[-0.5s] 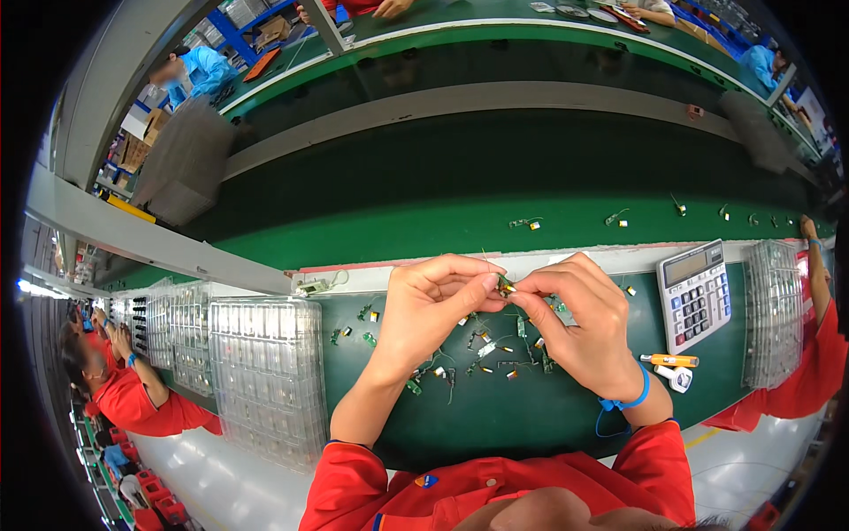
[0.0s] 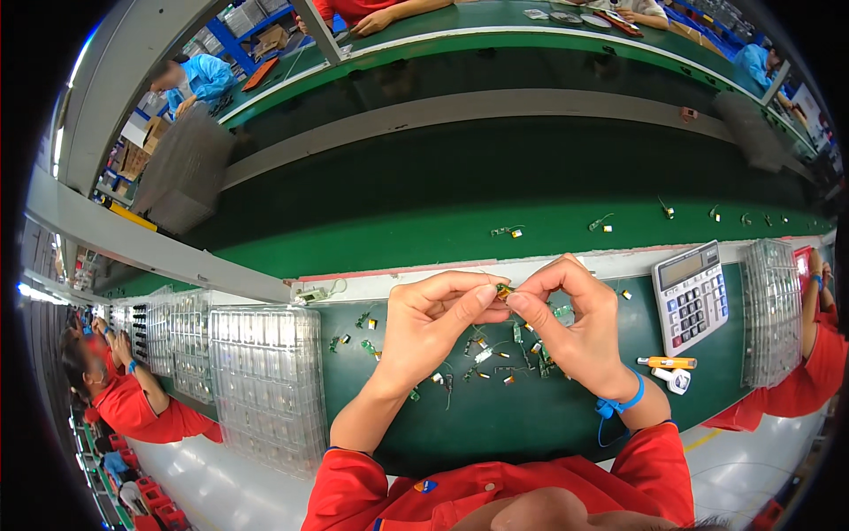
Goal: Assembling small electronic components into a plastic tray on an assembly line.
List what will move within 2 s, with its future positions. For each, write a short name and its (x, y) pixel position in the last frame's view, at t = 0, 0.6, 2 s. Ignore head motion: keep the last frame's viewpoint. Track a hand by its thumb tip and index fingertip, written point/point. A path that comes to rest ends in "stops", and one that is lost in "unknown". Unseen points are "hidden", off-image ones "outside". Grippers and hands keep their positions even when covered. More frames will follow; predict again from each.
small green circuit board component: (503, 291) (500, 296) (503, 309)
left hand: (489, 294)/(497, 285) (483, 295)/(486, 283) (487, 313)/(476, 292)
right hand: (515, 301)/(526, 296) (506, 309)/(523, 292) (502, 324)/(524, 298)

